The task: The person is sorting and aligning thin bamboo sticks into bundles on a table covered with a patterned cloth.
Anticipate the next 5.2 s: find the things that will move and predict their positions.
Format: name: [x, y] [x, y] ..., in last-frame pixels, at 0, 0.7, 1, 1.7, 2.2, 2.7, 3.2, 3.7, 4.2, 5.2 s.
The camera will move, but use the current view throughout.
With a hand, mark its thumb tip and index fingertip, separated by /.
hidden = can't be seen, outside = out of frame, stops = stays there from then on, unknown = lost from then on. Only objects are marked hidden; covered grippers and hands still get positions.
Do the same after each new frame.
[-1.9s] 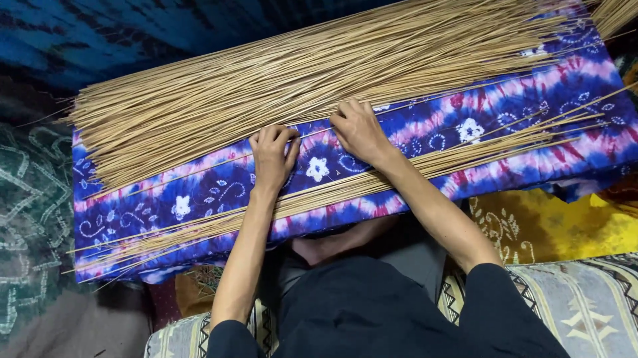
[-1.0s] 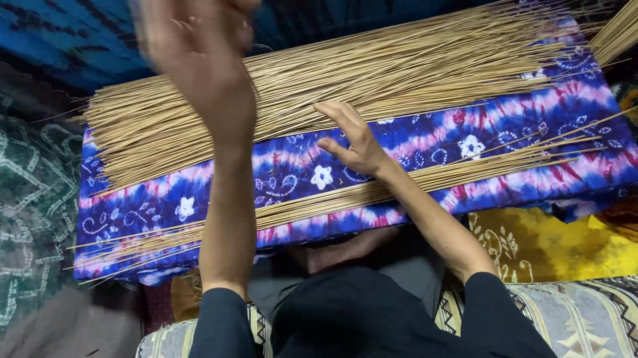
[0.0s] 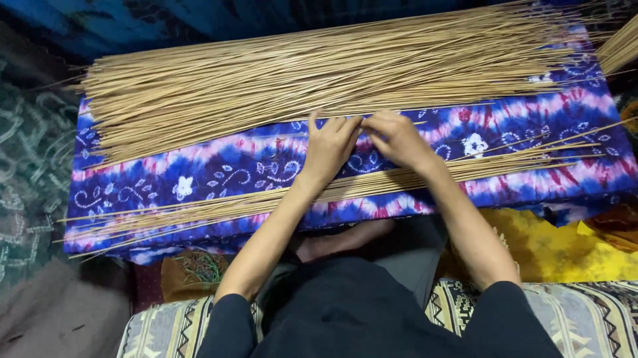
single thin bamboo stick: [219, 142] [218, 152] [221, 147] [221, 142] [232, 143] [240, 144] [267, 141] [290, 137] [318, 133] [345, 135]
left hand: [362, 129]/[362, 119] [326, 130]/[327, 130] [332, 131]/[334, 128] [320, 128]/[319, 130] [316, 133]/[317, 133] [316, 133]/[316, 133] [322, 133]/[320, 133] [319, 133]/[319, 134] [318, 132]/[318, 131] [324, 135]/[325, 133]
right hand: [370, 136]/[362, 128] [411, 104]/[403, 92] [390, 120]/[383, 117] [398, 116]/[395, 116] [378, 126]/[378, 127] [355, 132]/[354, 130] [339, 137]/[340, 136] [354, 135]/[357, 135] [358, 134]/[360, 132] [342, 139]/[345, 140]

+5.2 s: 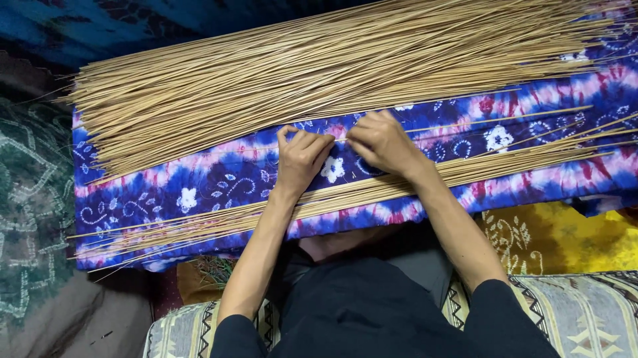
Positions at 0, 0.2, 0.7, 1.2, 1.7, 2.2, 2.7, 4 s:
single thin bamboo stick: [354, 138] [360, 131] [383, 125] [404, 126] [409, 127] [407, 128] [410, 125] [397, 131]
left hand: [331, 141]/[333, 139] [325, 138]/[328, 136] [321, 137]/[323, 134] [324, 139]/[326, 138] [310, 139]/[310, 138] [304, 145]/[305, 144] [215, 160]/[216, 158] [307, 155]/[309, 150]
right hand: [351, 142]/[354, 143] [365, 133]/[366, 132] [361, 133]/[363, 133] [353, 138]/[356, 139] [351, 136]/[353, 136] [348, 140]/[348, 141] [361, 131]/[361, 132] [343, 142]/[343, 143]

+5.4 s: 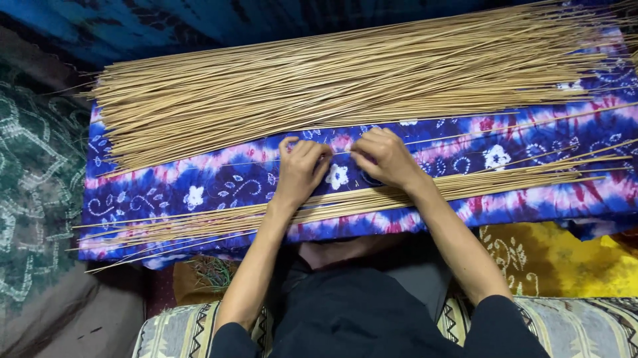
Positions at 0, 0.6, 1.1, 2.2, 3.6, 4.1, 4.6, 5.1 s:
single thin bamboo stick: [409, 142] [412, 144] [414, 142] [409, 145] [411, 139] [415, 132] [404, 135] [385, 138]
left hand: [327, 158]/[331, 155] [306, 160]/[309, 157] [168, 160]/[164, 162] [338, 156]/[339, 154] [334, 155]/[335, 152] [333, 149]/[335, 146] [341, 152]/[343, 149] [332, 151]/[336, 150]
right hand: [352, 154]/[355, 153] [355, 153]/[356, 153] [364, 146]/[365, 145] [349, 155]/[349, 154] [356, 149]/[360, 148] [367, 139]/[372, 139] [350, 150]/[354, 151] [379, 142]/[383, 142]

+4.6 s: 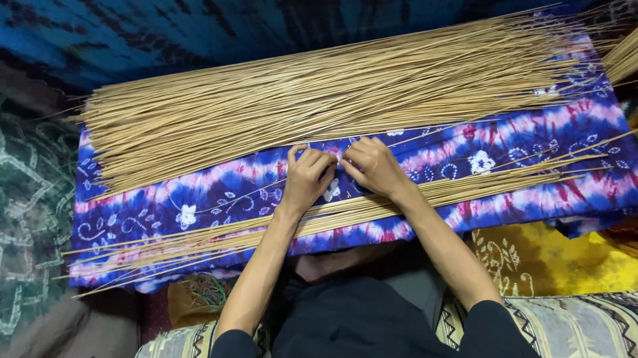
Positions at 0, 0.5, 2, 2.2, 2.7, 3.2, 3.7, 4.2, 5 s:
single thin bamboo stick: [394, 145] [375, 148] [333, 180] [326, 184] [307, 189] [298, 189] [290, 189] stops
left hand: [333, 164]/[335, 162] [324, 164]/[328, 163] [317, 187]/[320, 185] [324, 187]/[326, 185] [332, 190]/[334, 187] [330, 189]/[333, 186] [322, 189]/[325, 185] [320, 188]/[322, 184] [351, 183]/[352, 182]
right hand: [342, 162]/[346, 163] [370, 153]/[374, 153] [357, 178]/[358, 178] [343, 182]/[342, 181] [341, 186]/[341, 184] [356, 181]/[355, 178] [373, 178]/[374, 177] [378, 176]/[378, 175] [380, 179]/[381, 178]

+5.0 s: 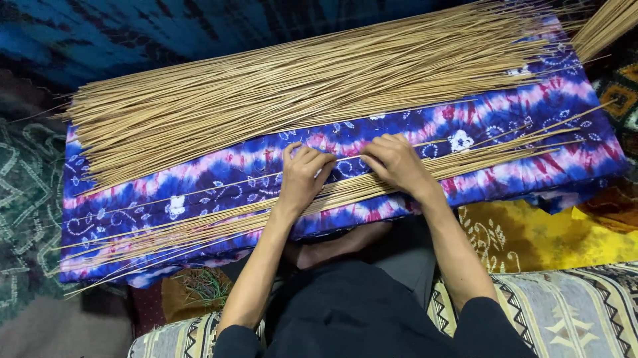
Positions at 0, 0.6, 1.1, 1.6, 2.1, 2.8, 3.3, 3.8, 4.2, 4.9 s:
single thin bamboo stick: [274, 174] [266, 175] [261, 176] [230, 180] [264, 178] [290, 171] [315, 164] [339, 163] [343, 156] [350, 170]
left hand: [334, 162]/[335, 161] [334, 162]/[334, 160] [333, 165]/[334, 163] [299, 170]/[300, 168] [332, 165]/[332, 164] [313, 171]/[312, 169] [245, 182]/[244, 180] [290, 176]/[289, 175] [200, 189]/[197, 188] [308, 180]/[313, 176]
right hand: [363, 158]/[364, 157] [398, 138]/[381, 127] [344, 162]/[343, 161] [394, 149]/[394, 146] [359, 157]/[357, 144] [349, 168]/[348, 168] [375, 156]/[374, 155] [337, 168]/[337, 169] [387, 152]/[386, 150] [336, 174]/[337, 175]

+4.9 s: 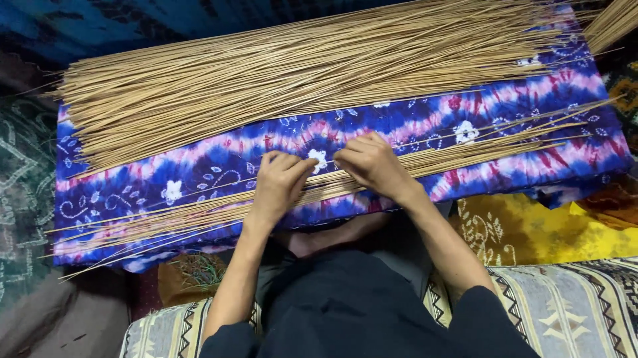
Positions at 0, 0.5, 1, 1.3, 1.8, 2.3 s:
left hand: [311, 168]/[316, 164] [261, 189]/[265, 184] [289, 210]/[281, 191] [287, 210]/[280, 196] [286, 204]/[280, 193] [285, 205]/[279, 193]
right hand: [339, 162]/[340, 163] [404, 161]/[405, 158] [377, 180]/[394, 164] [377, 176]/[400, 169] [380, 168]/[406, 173] [384, 164]/[406, 173]

